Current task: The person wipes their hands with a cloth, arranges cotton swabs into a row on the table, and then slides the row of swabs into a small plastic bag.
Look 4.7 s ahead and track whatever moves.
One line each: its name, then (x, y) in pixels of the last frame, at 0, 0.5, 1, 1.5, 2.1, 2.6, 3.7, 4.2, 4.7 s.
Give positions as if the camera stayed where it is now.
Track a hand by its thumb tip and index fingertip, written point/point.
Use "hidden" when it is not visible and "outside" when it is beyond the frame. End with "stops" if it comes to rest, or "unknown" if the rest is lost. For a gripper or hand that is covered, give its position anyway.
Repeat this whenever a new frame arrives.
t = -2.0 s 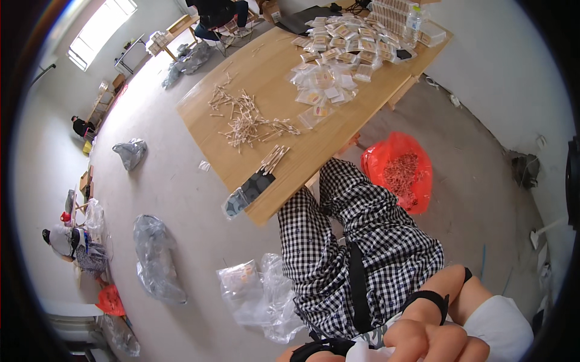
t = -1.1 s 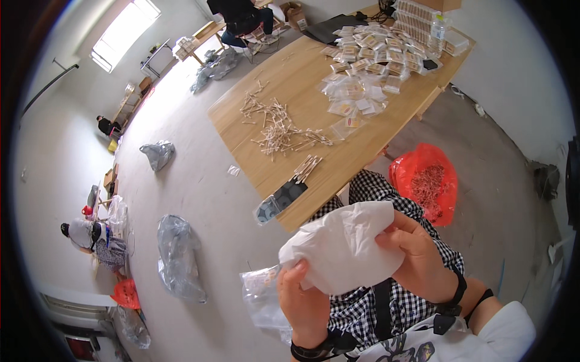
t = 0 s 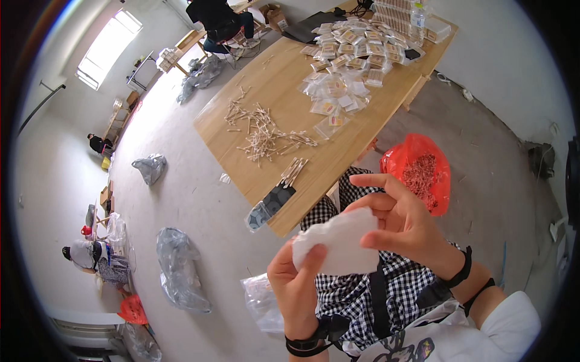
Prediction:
white tissue cloth: (339, 244) (331, 231) hidden hidden hidden hidden hidden hidden (357, 272)
left hand: (328, 249)/(321, 233) (300, 246)/(298, 230) outside outside outside outside outside outside (346, 302)/(340, 276)
right hand: (363, 242)/(352, 192) (359, 218)/(347, 210) (369, 320)/(361, 328) outside outside outside outside (481, 307)/(484, 308) (395, 260)/(391, 247)

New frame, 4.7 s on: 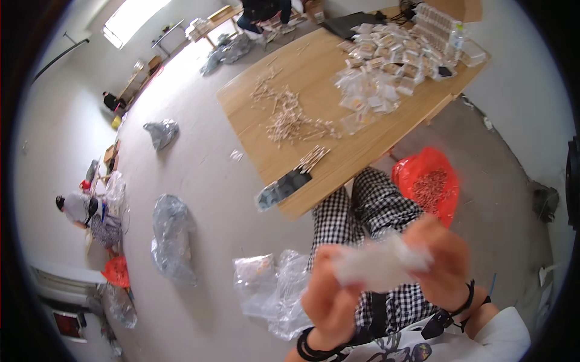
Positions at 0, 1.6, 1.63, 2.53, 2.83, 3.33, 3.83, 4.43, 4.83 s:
white tissue cloth: (379, 262) (375, 272) (389, 309) hidden hidden (365, 238) (363, 237) (362, 239) (365, 233)
left hand: (364, 291)/(363, 263) (339, 279)/(349, 276) (347, 302)/(360, 304) outside outside (332, 245)/(333, 236) (365, 251)/(355, 245) (359, 250)/(354, 242) (367, 252)/(361, 235)
right hand: (415, 257)/(415, 243) (434, 292)/(433, 285) (457, 328)/(450, 316) unknown

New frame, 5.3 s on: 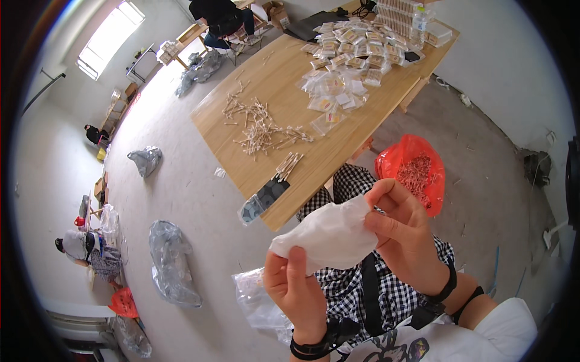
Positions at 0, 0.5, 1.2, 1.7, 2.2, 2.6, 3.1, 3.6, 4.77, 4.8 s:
white tissue cloth: (328, 235) (322, 239) outside (323, 361) (332, 290) (335, 247) (346, 234) (350, 234) (365, 334) (368, 333)
left hand: (298, 248)/(302, 237) (283, 251)/(286, 245) outside outside/(343, 353) outside (302, 261)/(302, 253) (327, 250)/(324, 226) (323, 234)/(315, 216) (316, 322)/(292, 268) (316, 320)/(293, 268)
right hand: (367, 223)/(370, 198) (371, 225)/(373, 189) outside outside outside (397, 240)/(405, 209) (377, 237)/(388, 197) (361, 246)/(360, 224) (429, 359)/(408, 353) (428, 357)/(406, 349)

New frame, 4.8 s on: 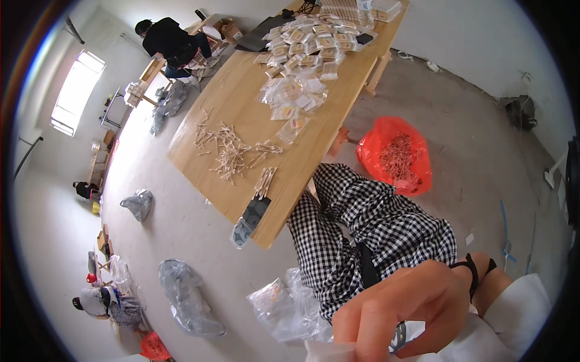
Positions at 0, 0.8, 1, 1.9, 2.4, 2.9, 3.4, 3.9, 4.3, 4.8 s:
white tissue cloth: (328, 353) (363, 355) (363, 358) (332, 239) (397, 194) (405, 194) (411, 193) (417, 172) (390, 189) (361, 238)
clear plastic scrap: hidden hidden hidden (401, 182) (401, 182) (401, 182) (401, 181) (403, 151) (367, 148) (315, 223)
left hand: (297, 337)/(263, 292) (299, 320)/(273, 294) (293, 325)/(270, 304) (333, 253)/(317, 246) (335, 225)/(337, 226) (347, 221)/(349, 226) (355, 214)/(354, 218) (356, 219)/(356, 216) (380, 206)/(363, 182) (326, 236)/(327, 231)
right hand: outside outside (408, 361)/outside (344, 267)/(337, 244) (399, 196)/(393, 190) (412, 208)/(409, 200) (410, 192)/(409, 186) (418, 171)/(413, 164) (395, 196)/(377, 182) (358, 250)/(353, 246)

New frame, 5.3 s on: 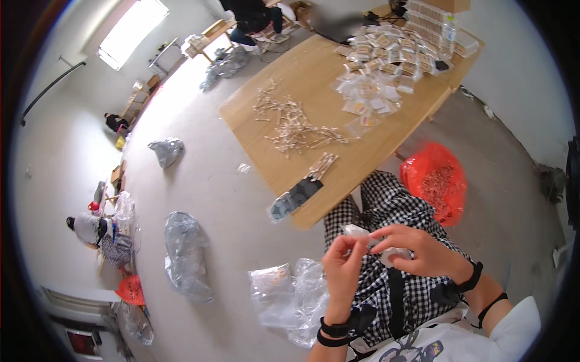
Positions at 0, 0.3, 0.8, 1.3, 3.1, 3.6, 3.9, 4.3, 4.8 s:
white tissue cloth: (393, 254) (406, 253) (396, 236) (402, 238) hidden hidden hidden hidden hidden
row of cotton swabs: (322, 166) (322, 166) (322, 166) (322, 166) (322, 166) (322, 166) (322, 166) (326, 167) (335, 179)
small clear bag with yellow label: (362, 125) (362, 125) (362, 125) (362, 125) (362, 125) (362, 125) (368, 103) (358, 104) (358, 104)
clear plastic scrap: (356, 233) (366, 237) (377, 239) hidden hidden hidden hidden hidden hidden
small bunch of cotton swabs: hidden hidden hidden hidden (335, 138) (335, 138) (335, 138) (335, 138) (346, 144)
left hand: (362, 238)/(365, 242) (385, 242)/(384, 243) (397, 250)/(392, 248) (403, 249)/(397, 247) (347, 245)/(351, 253) (392, 176)/(401, 167) (256, 217)/(234, 201) (349, 187)/(316, 166) (371, 202)/(331, 177)
right hand: (395, 262)/(379, 254) (413, 256)/(396, 244) (406, 233)/(408, 227) (411, 242)/(418, 233) (439, 229)/(437, 227) (386, 138)/(370, 132) (383, 116)/(368, 104) (351, 153)/(352, 141) (366, 145)/(368, 142)

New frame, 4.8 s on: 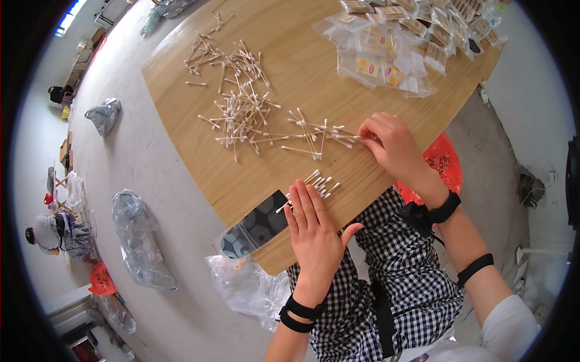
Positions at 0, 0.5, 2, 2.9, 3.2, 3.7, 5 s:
small bunch of cotton swabs: (335, 135) (307, 141) hidden hidden hidden hidden hidden
left hand: (363, 225)/(308, 188) (307, 167)/(300, 132) (338, 186)/(288, 154) (321, 202)/(273, 179) (258, 228)/(242, 202) (257, 236)/(242, 206) (356, 222)/(298, 185)
right hand: (367, 139)/(371, 135) (330, 139)/(329, 138) (346, 149)/(339, 142) (349, 164)/(342, 153) (337, 156)/(319, 143) (346, 152)/(323, 139) (341, 203)/(345, 201)

